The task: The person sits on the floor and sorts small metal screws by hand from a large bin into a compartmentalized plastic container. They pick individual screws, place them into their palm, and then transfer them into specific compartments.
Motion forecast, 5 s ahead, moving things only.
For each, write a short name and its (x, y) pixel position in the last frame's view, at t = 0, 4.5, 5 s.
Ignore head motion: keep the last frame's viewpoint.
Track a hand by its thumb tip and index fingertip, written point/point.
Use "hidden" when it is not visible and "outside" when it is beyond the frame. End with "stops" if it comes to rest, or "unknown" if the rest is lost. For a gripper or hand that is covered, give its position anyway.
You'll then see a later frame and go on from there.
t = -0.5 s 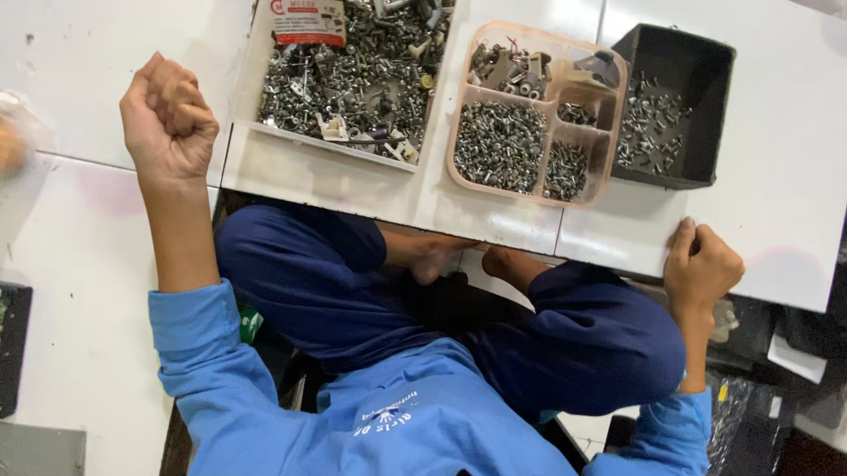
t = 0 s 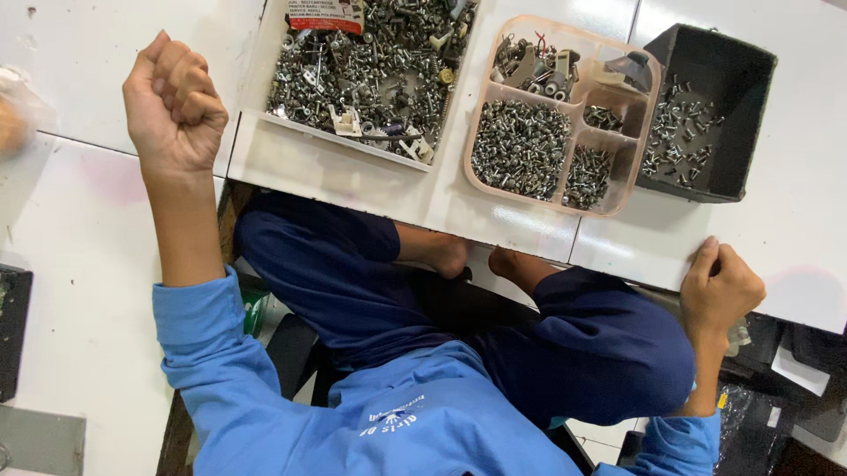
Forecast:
left hand: (168, 39)/(159, 90) (345, 131)/(333, 179) (344, 139)/(327, 178)

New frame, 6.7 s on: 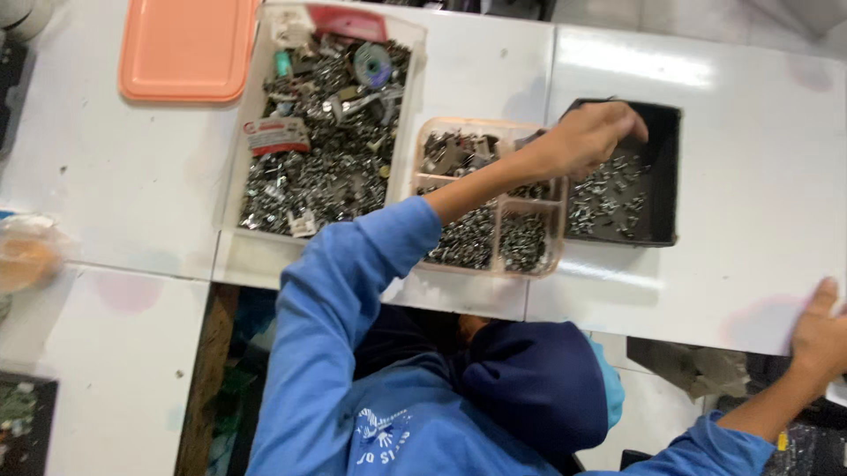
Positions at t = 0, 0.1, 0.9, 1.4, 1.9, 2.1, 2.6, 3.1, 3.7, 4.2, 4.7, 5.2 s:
small bunch of metal screws: hidden hidden hidden hidden hidden (459, 221) (472, 185) (411, 178) (400, 175) (402, 180) (408, 183) (409, 183)
left hand: (632, 119)/(641, 139) (667, 128)/(661, 125) (599, 190)/(594, 148) (433, 167)/(431, 160) (434, 167)/(429, 159) (432, 166)/(431, 157) (439, 146)/(475, 139) (415, 118)/(467, 115) (408, 127)/(446, 123) (409, 129)/(446, 132) (414, 133)/(442, 139) (417, 136)/(443, 140)
right hand: (829, 282)/(844, 311) (830, 279)/(831, 312) (838, 280)/(846, 290) (516, 245)/(508, 237) (465, 229)/(467, 223) (463, 215)/(459, 217) (477, 185)/(473, 187) (464, 219)/(464, 214) (469, 220)/(469, 221) (488, 207)/(490, 203) (468, 208)/(464, 197) (462, 246)/(462, 232)

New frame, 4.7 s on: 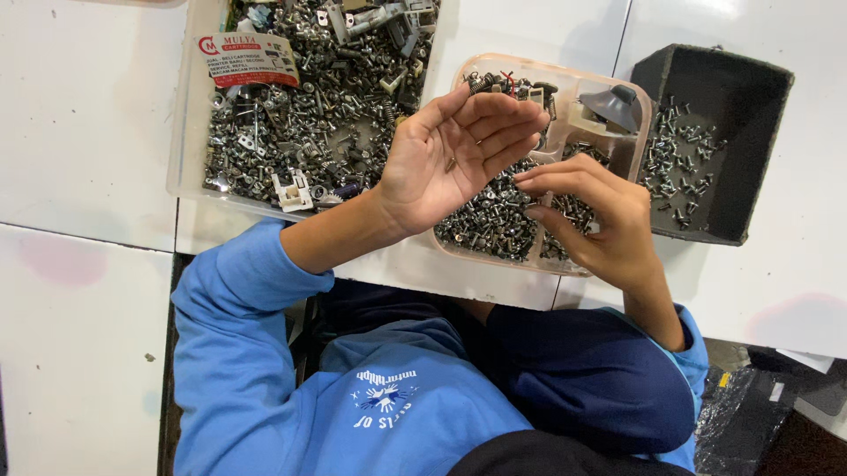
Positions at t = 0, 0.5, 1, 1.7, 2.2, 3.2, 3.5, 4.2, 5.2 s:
small bunch of metal screws: (450, 167) (451, 166) (450, 167) (448, 168) (450, 167) (443, 165) (448, 167) (474, 124) (445, 124)
left hand: (464, 89)/(512, 108) (468, 91)/(514, 109) (468, 94)/(511, 114) (467, 96)/(507, 117) (469, 95)/(506, 116) (462, 91)/(491, 107) (461, 92)/(490, 108) (481, 38)/(515, 48) (454, 42)/(461, 74)
right hand: (527, 205)/(524, 190) (509, 250)/(510, 231) (512, 222)/(490, 207) (503, 248)/(503, 232) (518, 227)/(518, 218) (484, 192)/(480, 191) (510, 202)/(508, 183) (541, 196)/(541, 183) (689, 163)/(694, 156)

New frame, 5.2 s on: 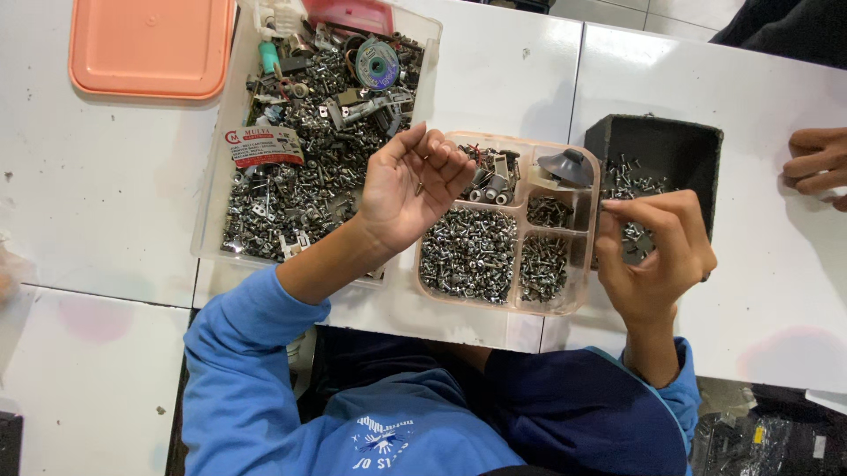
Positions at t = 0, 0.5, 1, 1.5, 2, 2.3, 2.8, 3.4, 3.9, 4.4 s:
small bunch of metal screws: (420, 189) (424, 196) (421, 198) (423, 199) (429, 210) stops
left hand: (423, 128)/(429, 151) (427, 135)/(437, 157) (425, 139)/(437, 159) (426, 138)/(438, 158) (440, 153)/(448, 174) (443, 157)/(449, 179) (440, 156)/(446, 179) (439, 157)/(442, 178) stops
right hand: (613, 211)/(613, 205) (550, 218)/(552, 210) (469, 242)/(455, 234) (438, 248)/(422, 250) (482, 229)/(474, 227) (480, 243)/(479, 238) (485, 245)/(481, 241) (504, 239)/(485, 243) (498, 251)/(506, 255) (502, 250)/(508, 255)

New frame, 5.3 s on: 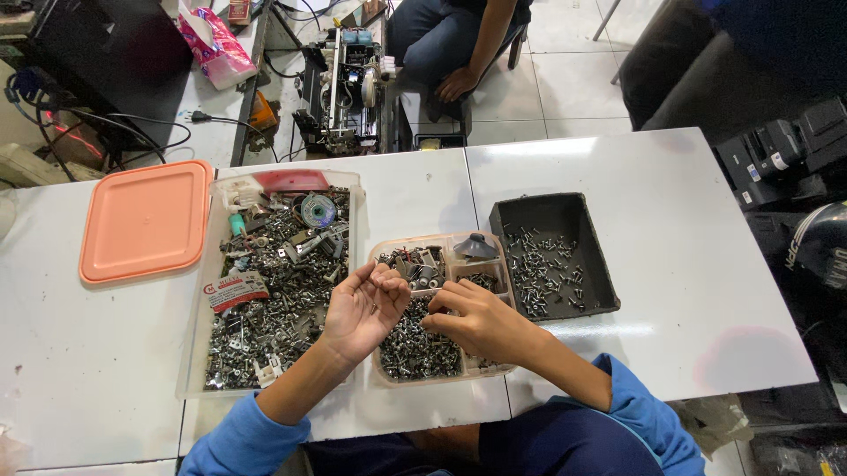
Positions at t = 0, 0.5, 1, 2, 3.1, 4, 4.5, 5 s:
small bunch of metal screws: (375, 311) (375, 312) (374, 312) (386, 324) (357, 357) stops
left hand: (373, 263)/(370, 279) (372, 268)/(373, 284) (372, 266)/(375, 283) (383, 273)/(419, 265) (334, 327)/(343, 307) (332, 324)/(343, 312) (330, 323)/(343, 316) (329, 322)/(342, 322)
right hand: (427, 322)/(432, 328) (433, 314)/(426, 314) (463, 281)/(457, 278) (448, 288)/(446, 287) (431, 323)/(425, 317) (428, 317)/(422, 312) (412, 316)/(409, 310) (417, 322)/(421, 321)

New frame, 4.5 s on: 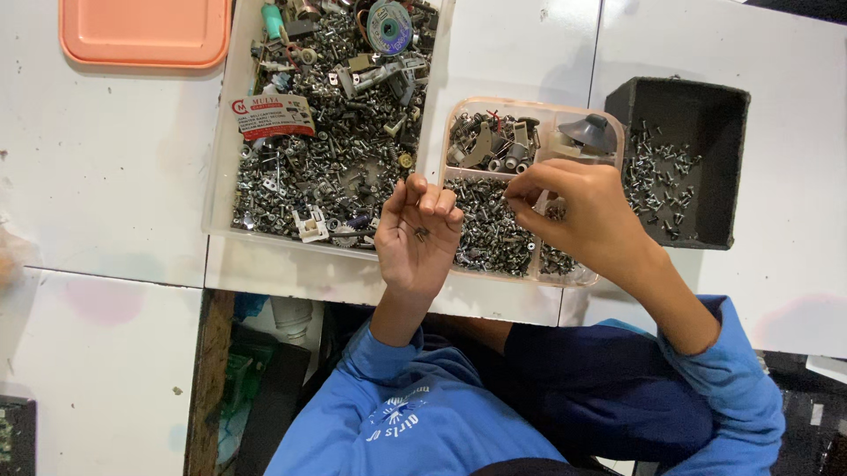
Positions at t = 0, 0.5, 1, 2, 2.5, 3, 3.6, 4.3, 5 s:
small bunch of metal screws: (422, 234) (421, 233) (421, 233) (438, 223) (425, 229) (424, 230) (425, 233) (423, 235) (423, 240)
left hand: (398, 188)/(420, 186) (398, 188)/(419, 193) (398, 187)/(416, 197) (419, 171)/(457, 135) (405, 184)/(426, 162) (405, 185)/(426, 166) (405, 185)/(429, 171) (404, 186)/(427, 175) (402, 187)/(420, 190)
right hand: (511, 206)/(511, 199) (508, 213)/(514, 213) (503, 219)/(502, 215) (478, 236)/(469, 203) (527, 209)/(535, 209) (506, 220)/(505, 225) (515, 217)/(515, 219) (498, 213)/(501, 214) (504, 204)/(491, 208)

